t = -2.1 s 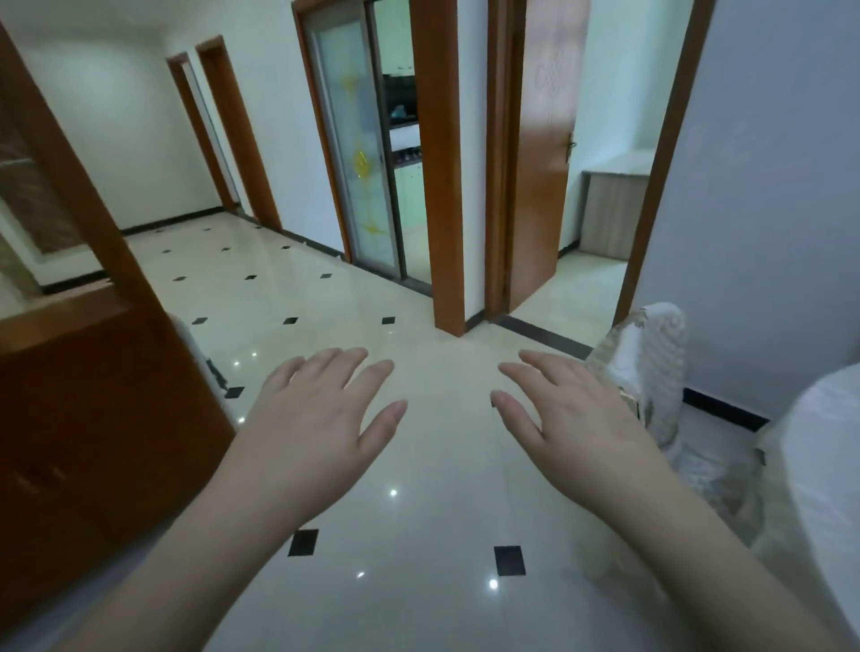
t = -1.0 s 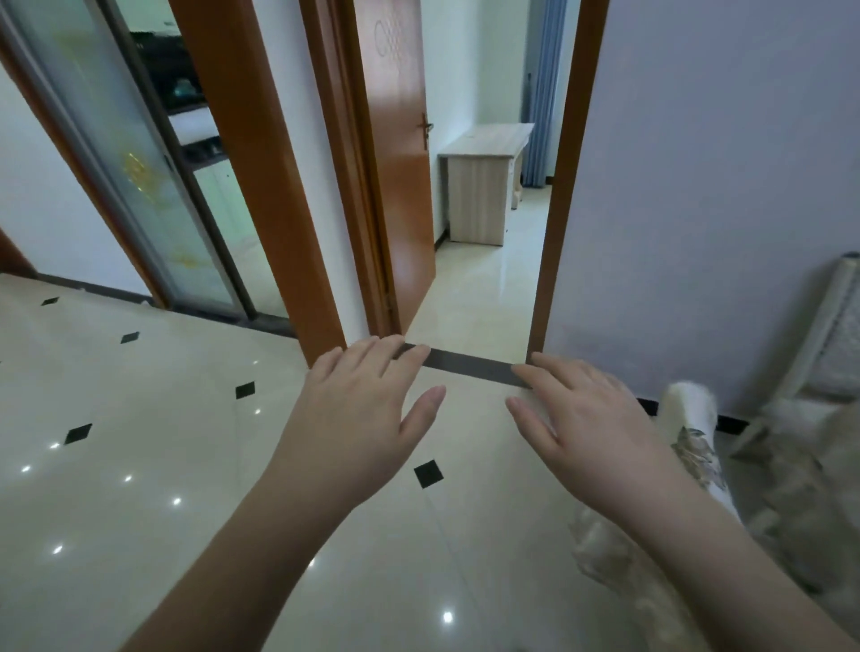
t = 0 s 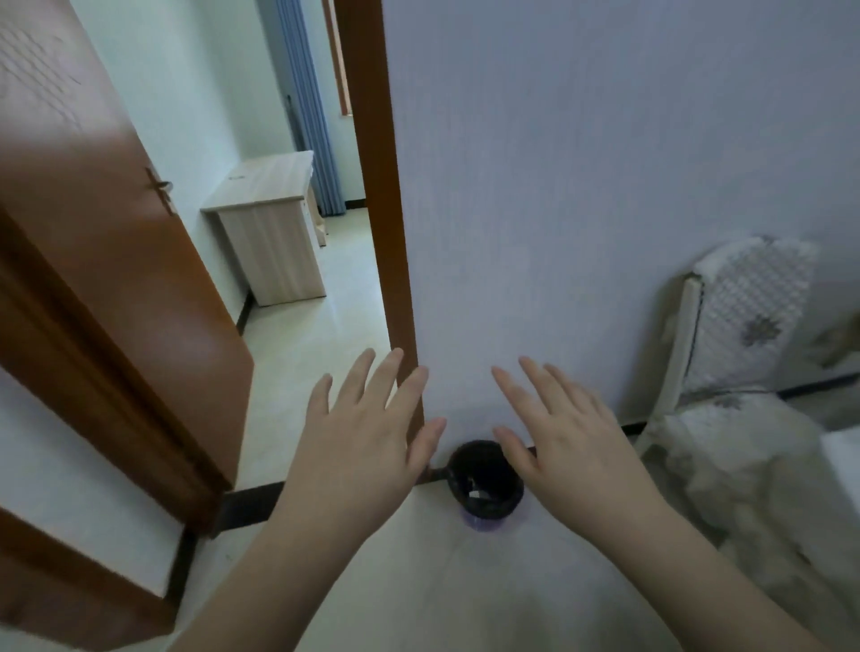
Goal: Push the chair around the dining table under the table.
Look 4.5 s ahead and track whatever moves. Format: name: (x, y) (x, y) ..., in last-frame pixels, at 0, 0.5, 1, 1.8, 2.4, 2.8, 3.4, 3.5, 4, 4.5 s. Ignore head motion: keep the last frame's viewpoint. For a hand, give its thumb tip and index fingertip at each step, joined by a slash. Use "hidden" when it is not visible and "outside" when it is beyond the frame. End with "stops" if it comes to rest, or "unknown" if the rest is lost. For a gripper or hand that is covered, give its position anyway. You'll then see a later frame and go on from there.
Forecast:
dining chair with cream quilted floral cover: (732, 363) (732, 363) (732, 363) (732, 363) (732, 363) (721, 351) (726, 358) (731, 359) (749, 370) (761, 384)
left hand: (448, 415)/(428, 351) (588, 317)/(577, 302) (675, 247)/(669, 243) (723, 220)/(721, 217) (735, 249)/(732, 236) (725, 261)/(717, 246) (729, 264)/(723, 256) (736, 265)/(729, 257) (766, 278)/(754, 266) (790, 291)/(774, 278)
right hand: (496, 422)/(501, 370) (624, 329)/(638, 314) (735, 263)/(751, 255) (783, 214)/(806, 197) (765, 237)/(773, 224) (760, 247)/(757, 236) (765, 261)/(760, 244) (770, 260)/(767, 245) (792, 272)/(791, 255) (810, 283)/(807, 265)

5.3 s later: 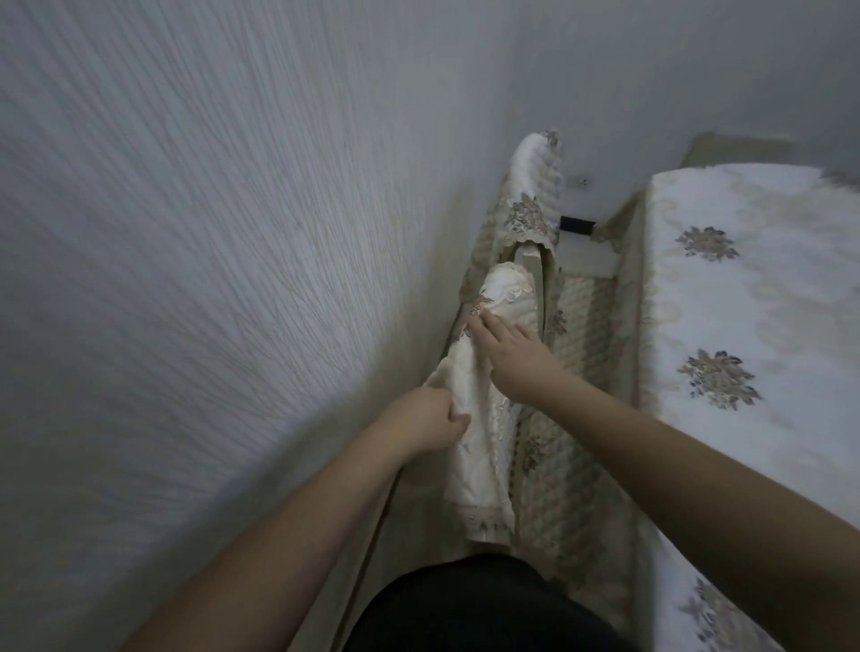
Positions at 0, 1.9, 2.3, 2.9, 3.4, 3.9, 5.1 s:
dining chair with cream quilted floral cover: (497, 410) (509, 379) (508, 379) (509, 378) (507, 378) (505, 399) (548, 496)
left hand: (467, 411)/(444, 421) (498, 377)/(471, 341) (493, 408)/(463, 342) (487, 410)/(459, 349) (486, 410)/(458, 346) (487, 416)/(452, 351) outside
right hand: (501, 357)/(474, 313) (441, 432)/(474, 412) (448, 476)/(485, 453) (452, 478)/(483, 466) (455, 475)/(482, 468) (489, 544)/(524, 508) outside

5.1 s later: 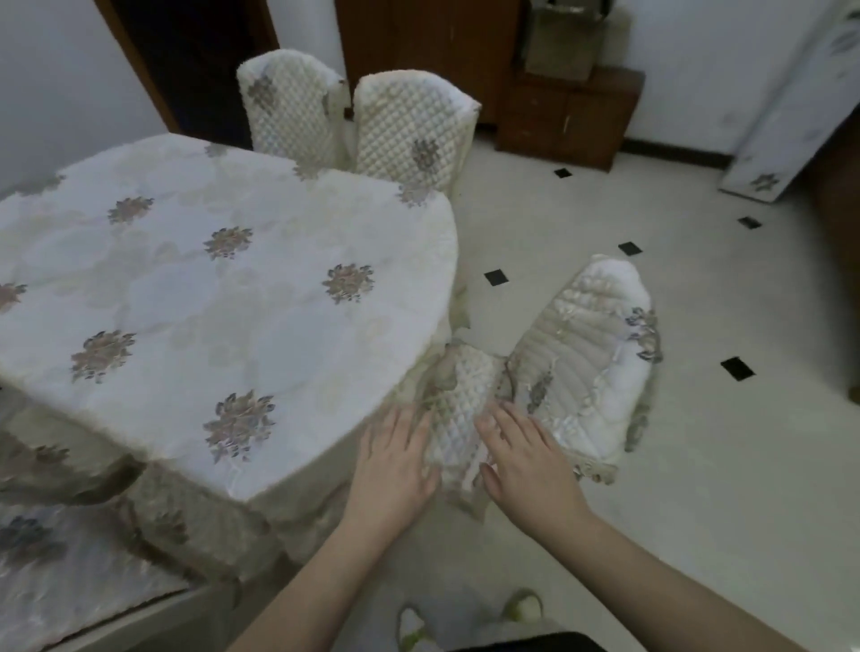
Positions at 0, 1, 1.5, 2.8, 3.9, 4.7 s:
dining chair with cream quilted floral cover: (551, 383) (551, 383) (551, 383) (557, 388) (573, 388) (587, 385)
left hand: (439, 473)/(425, 429) (657, 388)/(598, 349) (641, 386)/(593, 339) (595, 408)/(575, 403) (596, 429)/(582, 421) (597, 429)/(587, 426)
right hand: (483, 466)/(482, 423) (710, 364)/(687, 321) (647, 317)/(617, 285) (620, 319)/(596, 307) (624, 320)/(606, 314) (622, 321)/(605, 314)

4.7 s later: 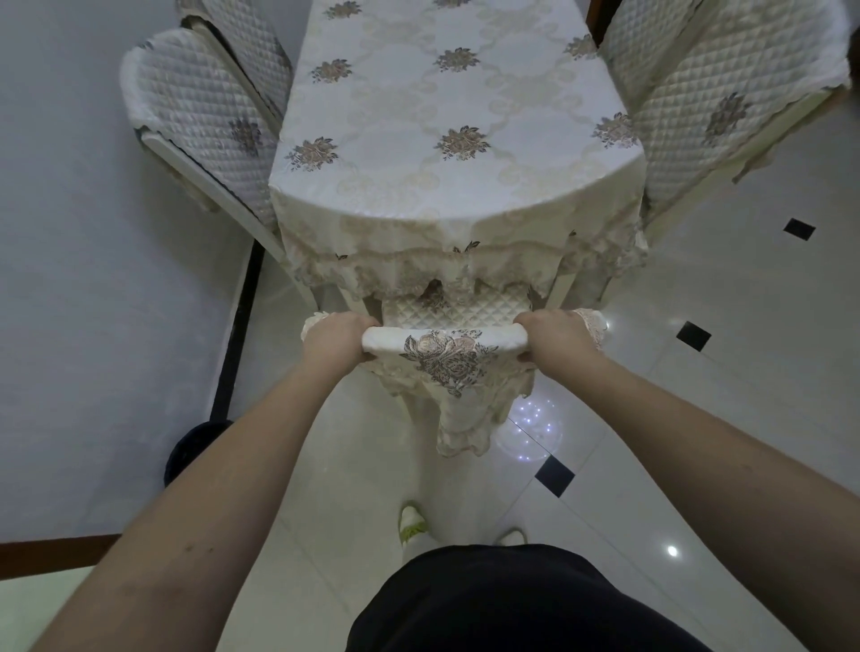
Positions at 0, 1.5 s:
dining chair with cream quilted floral cover: (451, 360) (440, 422)
left hand: (370, 346)/(373, 340) (374, 427)/(356, 361)
right hand: (521, 349)/(520, 330) (504, 440)/(523, 363)

